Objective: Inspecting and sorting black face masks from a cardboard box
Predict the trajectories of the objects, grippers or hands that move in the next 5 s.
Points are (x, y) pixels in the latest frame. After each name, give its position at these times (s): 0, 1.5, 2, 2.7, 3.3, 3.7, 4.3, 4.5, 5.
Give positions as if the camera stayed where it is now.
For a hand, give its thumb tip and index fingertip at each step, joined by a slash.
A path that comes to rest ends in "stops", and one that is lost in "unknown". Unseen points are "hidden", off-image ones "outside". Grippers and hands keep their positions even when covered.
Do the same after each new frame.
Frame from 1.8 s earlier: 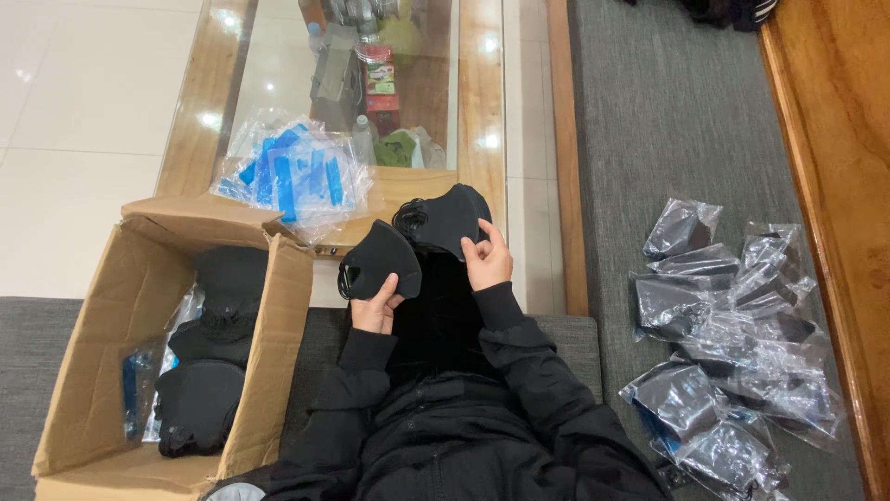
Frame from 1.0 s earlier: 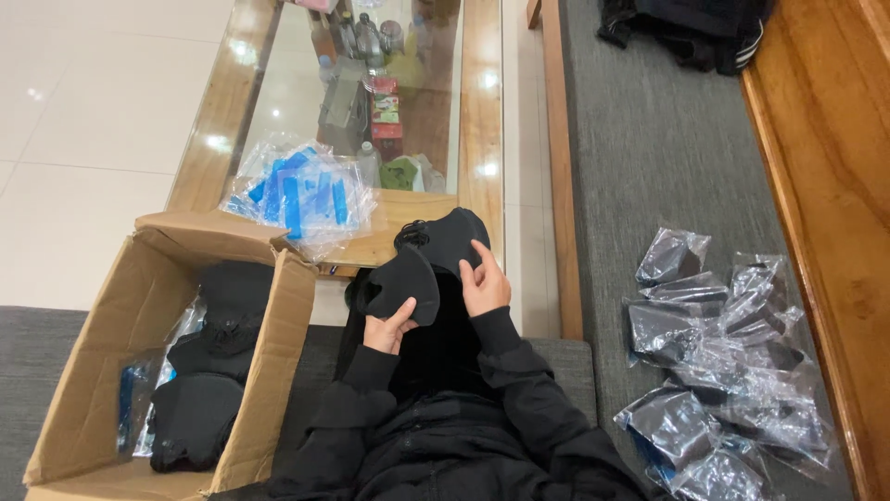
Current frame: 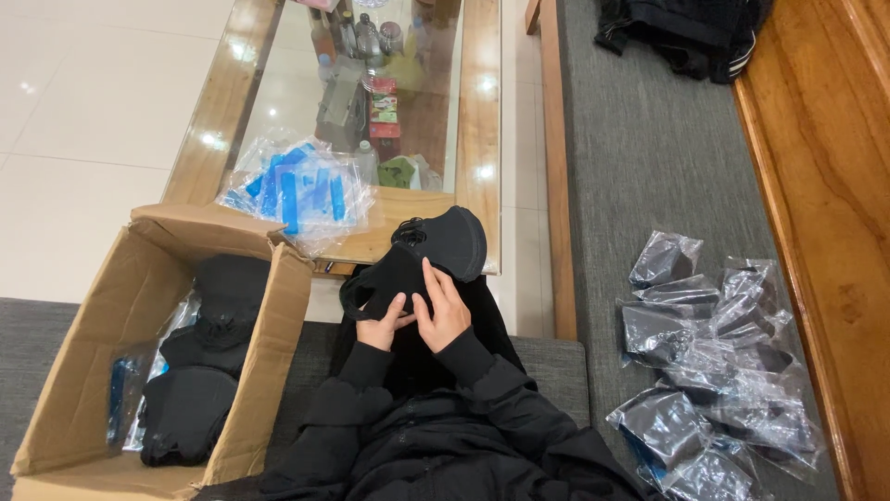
black face mask: hidden (393, 275) (396, 273) (445, 236) stops
left hand: (406, 291)/(399, 287) (407, 291)/(398, 285) (405, 293)/(396, 284) (387, 292)/(386, 303) (394, 291)/(389, 291) (395, 289)/(390, 286) (403, 295)/(398, 293) (403, 293)/(398, 291) (412, 297)/(406, 287)
right hand: (416, 296)/(424, 258) (421, 291)/(422, 284) (426, 286)/(424, 282) (464, 255)/(466, 251) (464, 259)/(478, 236) (465, 260)/(477, 236) (420, 285)/(422, 256) (420, 284)/(422, 256) (419, 273)/(421, 245)

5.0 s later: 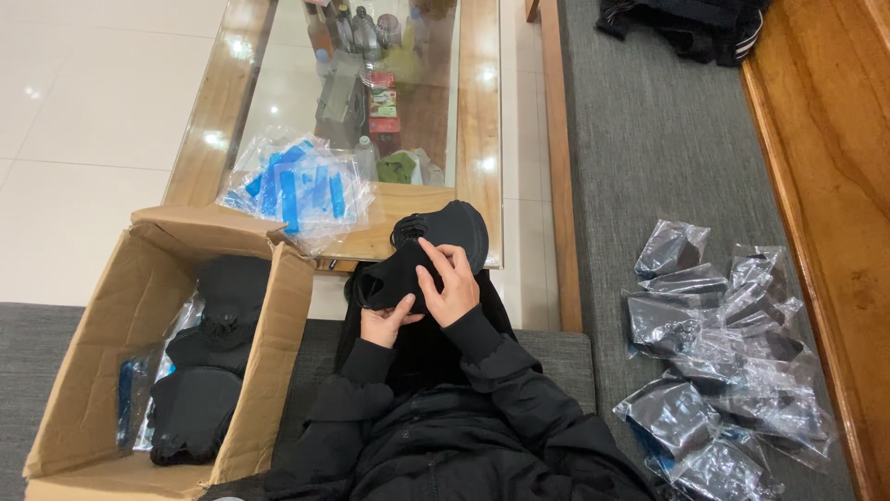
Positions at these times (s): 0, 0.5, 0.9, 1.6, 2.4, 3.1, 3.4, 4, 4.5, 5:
small bunch of black face masks: (392, 277) (389, 279) (382, 278) (375, 277) (371, 271) (376, 273) (380, 273) (396, 276) (396, 279) (397, 284)
black face mask: hidden hidden (394, 268) (398, 262) (429, 230) (440, 233) (445, 233) stops
left hand: (414, 292)/(407, 282) (416, 295)/(408, 283) (408, 289)/(401, 280) (403, 286)/(397, 284) (384, 288)/(382, 287) (390, 286)/(382, 275) (394, 287)/(386, 276) (406, 295)/(403, 290) (413, 297)/(410, 293) (418, 299)/(415, 294)
right hand: (419, 268)/(421, 240) (418, 268)/(415, 247) (410, 278)/(413, 268) (412, 285)/(414, 281) (454, 251)/(457, 243) (465, 252)/(474, 231) (464, 253)/(466, 235) (435, 263)/(440, 243) (423, 275)/(425, 242) (426, 270)/(424, 243)

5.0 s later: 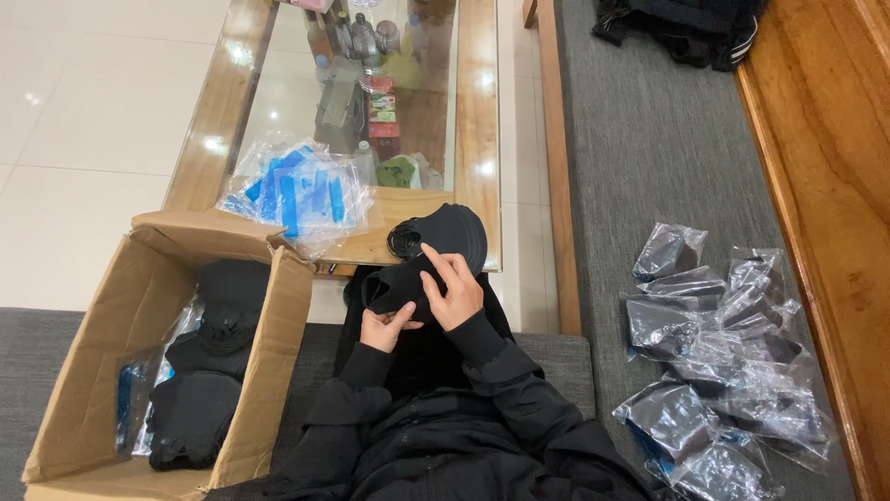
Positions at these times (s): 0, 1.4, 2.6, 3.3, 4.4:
small bunch of black face masks: (396, 287) (382, 277) stops
black face mask: hidden (395, 267) (443, 236) stops
left hand: (418, 302)/(415, 297) (402, 299)/(396, 296) (391, 293)/(391, 304) (398, 297)/(396, 301) (396, 293)/(395, 294)
right hand: (425, 273)/(423, 246) (413, 288)/(414, 279) (463, 254)/(476, 235) (457, 256)/(471, 230) (413, 287)/(411, 280)

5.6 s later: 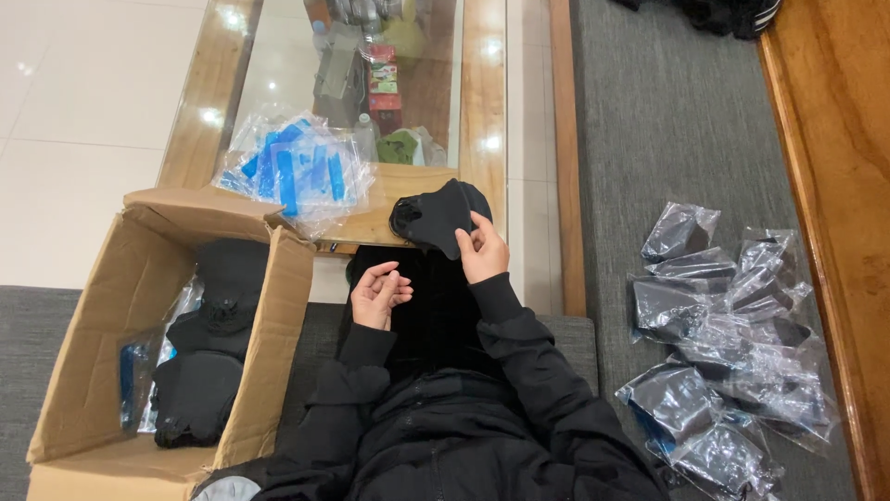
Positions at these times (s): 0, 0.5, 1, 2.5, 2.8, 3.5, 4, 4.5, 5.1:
left hand: (396, 273)/(395, 264) (396, 273)/(394, 263) (395, 273)/(395, 264) (395, 262)/(396, 254) (407, 221)/(392, 187) (437, 226)/(411, 164) (440, 237)/(441, 187) (445, 232)/(452, 191) (442, 234)/(450, 189)
right hand: (459, 233)/(469, 216) (468, 229)/(480, 210) (466, 230)/(484, 208) (456, 231)/(479, 208) (458, 224)/(480, 194) (454, 231)/(465, 208) stops

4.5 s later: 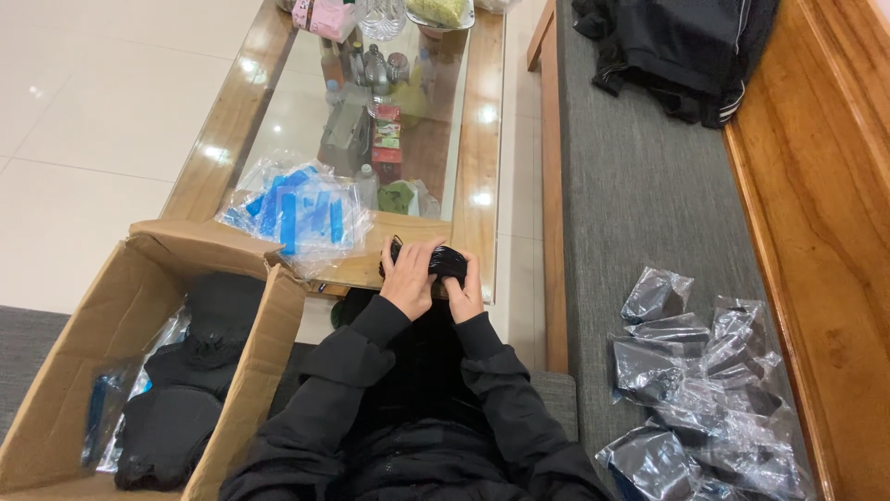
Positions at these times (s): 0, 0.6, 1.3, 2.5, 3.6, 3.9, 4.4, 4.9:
stack of black face masks: (434, 262) (433, 260) (433, 261) (433, 268) (435, 280) (447, 279) (439, 283) (442, 284)
left hand: (435, 277)/(444, 238) (432, 279)/(443, 236) (430, 278)/(443, 236) (439, 285)/(392, 236) (403, 265)/(400, 250) (363, 244)/(336, 218) (336, 239)/(335, 242) (347, 230)/(346, 228)
right hand: (447, 276)/(452, 253) (449, 278)/(455, 249) (447, 278)/(452, 246) (445, 289)/(453, 275) (439, 289)/(446, 279) (450, 286)/(459, 280) stops

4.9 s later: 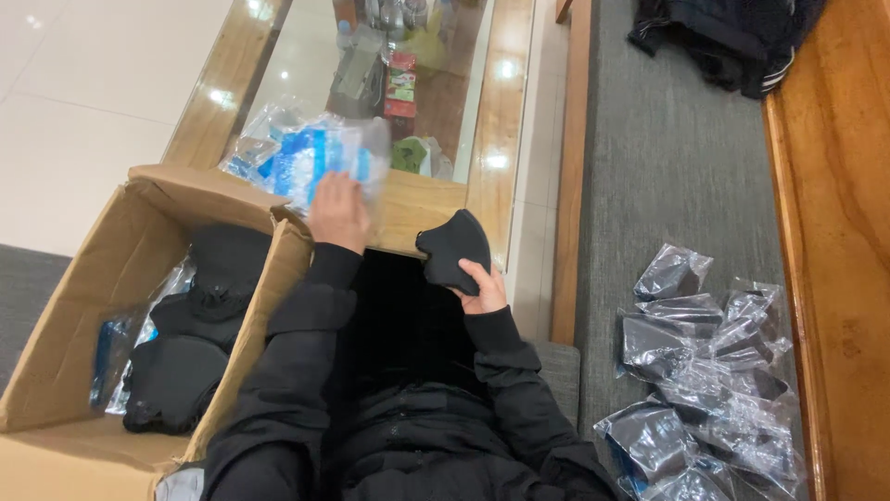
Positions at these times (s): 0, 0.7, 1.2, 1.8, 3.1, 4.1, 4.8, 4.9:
stack of black face masks: (455, 252) (458, 224) (443, 234) (432, 229) (467, 255) (441, 257) (442, 254) (444, 262)
clear plastic bag with blue strip: hidden (367, 201) (374, 198) (388, 192) (447, 220) (419, 251) (428, 247) (433, 256)
pile of clear and blue plastic bags: (324, 160) (363, 189) (346, 172) stops
left hand: (357, 188)/(356, 187) (419, 236)/(407, 226) (399, 224)/(399, 225) (410, 229)/(413, 222) (407, 246)/(369, 203) (429, 276)/(412, 244) (381, 270)/(392, 269) (335, 260)/(393, 241)
right hand: (459, 260)/(471, 255) (457, 234)/(475, 218) (446, 240)/(469, 225) (422, 215)/(437, 219) (473, 242)/(483, 237) (448, 267)/(462, 244) (470, 268)/(472, 245) (475, 274)/(475, 248)

